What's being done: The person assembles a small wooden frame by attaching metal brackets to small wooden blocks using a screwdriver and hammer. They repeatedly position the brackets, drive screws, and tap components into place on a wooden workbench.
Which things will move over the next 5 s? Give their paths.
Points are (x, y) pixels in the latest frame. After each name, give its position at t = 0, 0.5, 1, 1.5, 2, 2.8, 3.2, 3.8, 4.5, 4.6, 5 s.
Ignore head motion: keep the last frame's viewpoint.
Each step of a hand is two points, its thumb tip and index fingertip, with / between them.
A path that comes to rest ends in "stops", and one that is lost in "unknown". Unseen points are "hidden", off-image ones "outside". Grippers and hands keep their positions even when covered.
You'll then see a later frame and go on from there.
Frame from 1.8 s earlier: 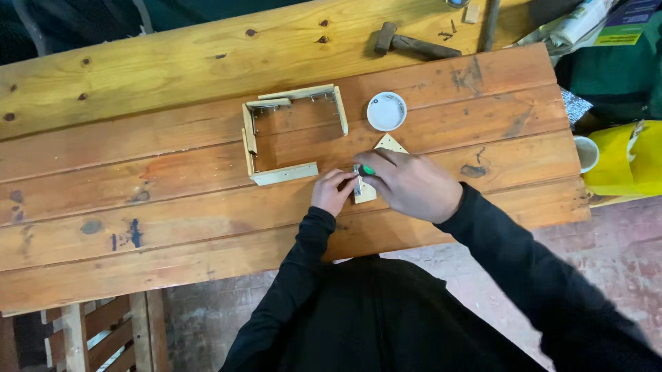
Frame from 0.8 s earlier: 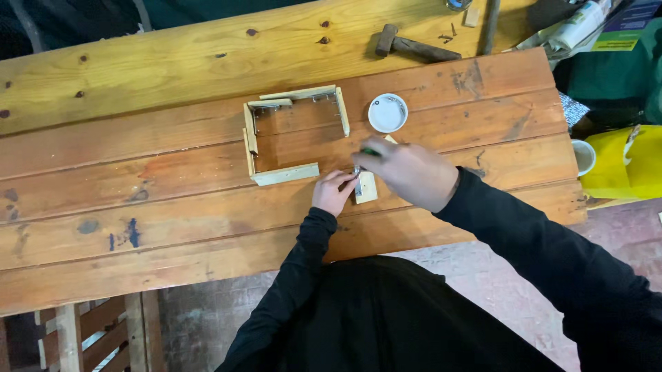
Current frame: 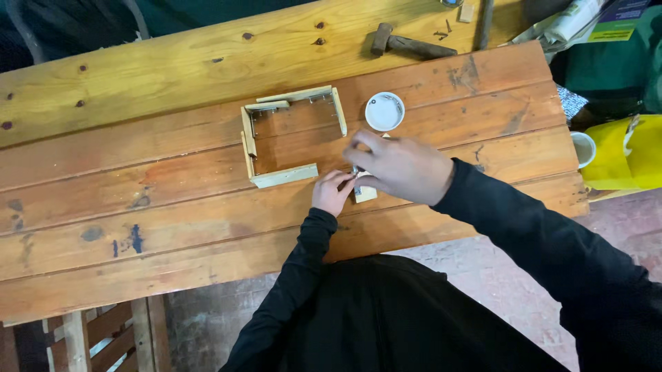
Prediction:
screwdriver with black and green handle: (361, 157) (366, 158) (368, 155) (371, 169) (369, 161) hidden hidden hidden (376, 165) (376, 164) (374, 170)
right hand: (354, 182)/(357, 161) (363, 162)/(359, 150) (384, 166)/(369, 162) (371, 173)/(384, 163) (375, 168)/(376, 176) (361, 165)/(371, 180) (377, 164)/(375, 174) (390, 168)/(379, 185) (380, 166)/(376, 165) (395, 167)/(391, 174) (401, 167)/(396, 176)

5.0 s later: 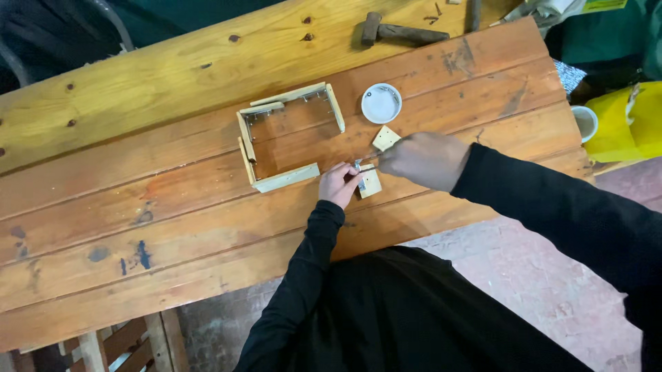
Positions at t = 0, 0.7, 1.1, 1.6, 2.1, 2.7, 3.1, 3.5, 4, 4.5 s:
screwdriver with black and green handle: (376, 165) (384, 167) (383, 166) (382, 164) (384, 166) (387, 168) (389, 170) (387, 165) (381, 172) (455, 172)
right hand: (404, 159)/(400, 170) (386, 169)/(374, 161) (384, 160)/(388, 174) (383, 159)/(388, 166) (388, 144)/(387, 159) (386, 163)/(380, 176) (385, 161)/(399, 165) (401, 157)/(393, 166) (380, 161)/(385, 165) (445, 165)/(456, 160)

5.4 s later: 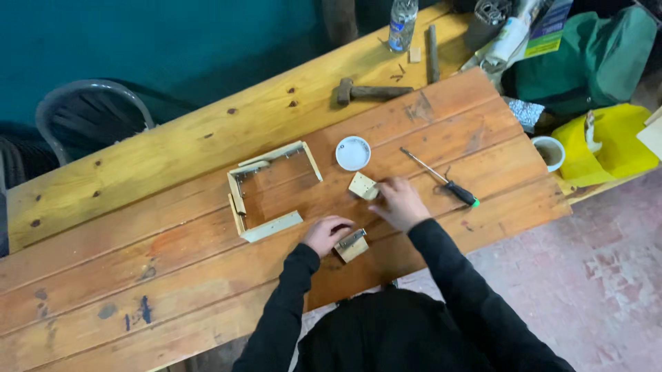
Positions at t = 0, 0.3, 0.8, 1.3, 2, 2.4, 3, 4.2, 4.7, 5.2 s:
small wooden block with metal bracket: (352, 246) (351, 245) (349, 244) (333, 248) (326, 221) (326, 219) (327, 209) (331, 201) stops
small wooden block with drilled holes: (364, 187) (342, 211) (341, 216) (341, 216) (343, 219) (342, 218) (337, 221) stops
left hand: (349, 229)/(354, 224) (333, 227)/(329, 214) (349, 269)/(331, 235) (338, 269)/(321, 247) (336, 233)/(321, 211) (335, 231)/(315, 215) (339, 231)/(334, 222) (344, 225)/(337, 211) stops
right hand: (371, 207)/(375, 187) (351, 221)/(349, 210) (360, 228)/(359, 224) (355, 229)/(353, 224) (351, 208)/(349, 203) (350, 209)/(349, 203) (350, 217)/(352, 216) (350, 217)/(348, 213) stops

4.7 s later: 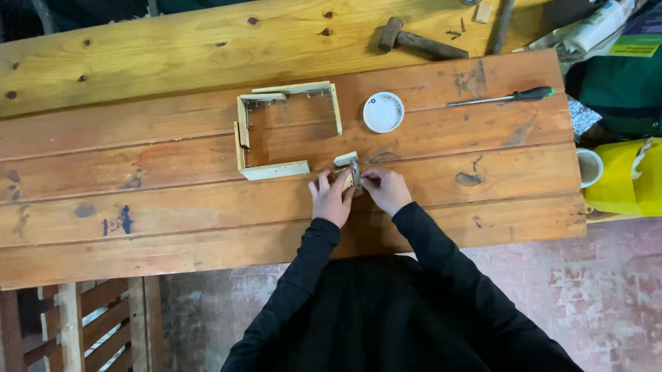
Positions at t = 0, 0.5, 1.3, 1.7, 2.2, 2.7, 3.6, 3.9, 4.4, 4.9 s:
right hand: (363, 180)/(361, 177) (361, 179)/(361, 176) (357, 179)/(364, 175) (399, 120)/(398, 119) (399, 118)/(398, 110) (398, 113)/(399, 112) (373, 178)/(372, 174) (365, 183)/(364, 181) (363, 188)/(364, 183) (355, 192)/(358, 188)

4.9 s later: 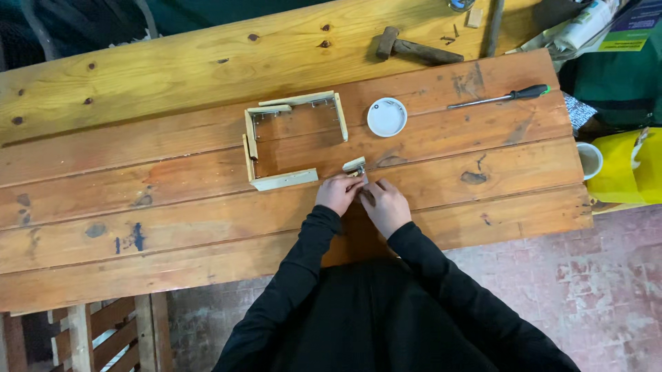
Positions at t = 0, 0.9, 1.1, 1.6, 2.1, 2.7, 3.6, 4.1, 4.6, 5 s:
screwdriver with black and green handle: (504, 97) (504, 97) (504, 97) (504, 97) (504, 97) (504, 97) (506, 97) (491, 139) (408, 195) (402, 191)
right hand: (364, 195)/(366, 191) (372, 189)/(371, 185) (371, 189)/(370, 185) (373, 188)/(374, 186) (368, 189)/(370, 188) (371, 188)/(374, 188) (526, 106)/(528, 76) (501, 154)/(510, 146) (401, 198)/(417, 189) (400, 192)/(411, 186)

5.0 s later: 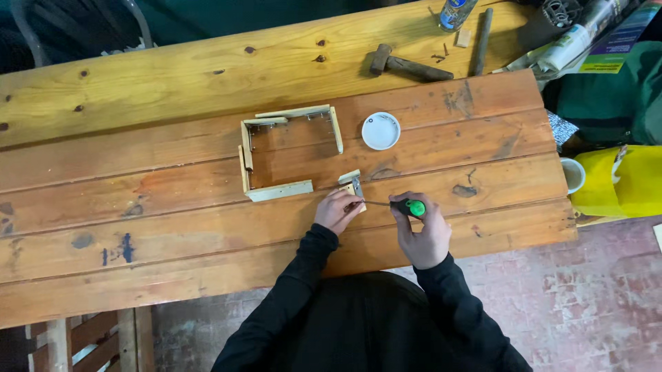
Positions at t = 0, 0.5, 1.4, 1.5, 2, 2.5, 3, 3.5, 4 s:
screwdriver with black and green handle: (395, 205) (392, 208) (375, 198) (376, 198) (380, 198) (380, 199) (371, 206) (369, 202) (373, 198)
right hand: (393, 205)/(404, 199) (389, 206)/(406, 197) (373, 191)/(384, 185) (366, 190)/(386, 186) (375, 194)/(403, 191) (371, 200)/(390, 175) (366, 209)/(387, 211) (364, 204)/(378, 198) (385, 209)/(384, 210)

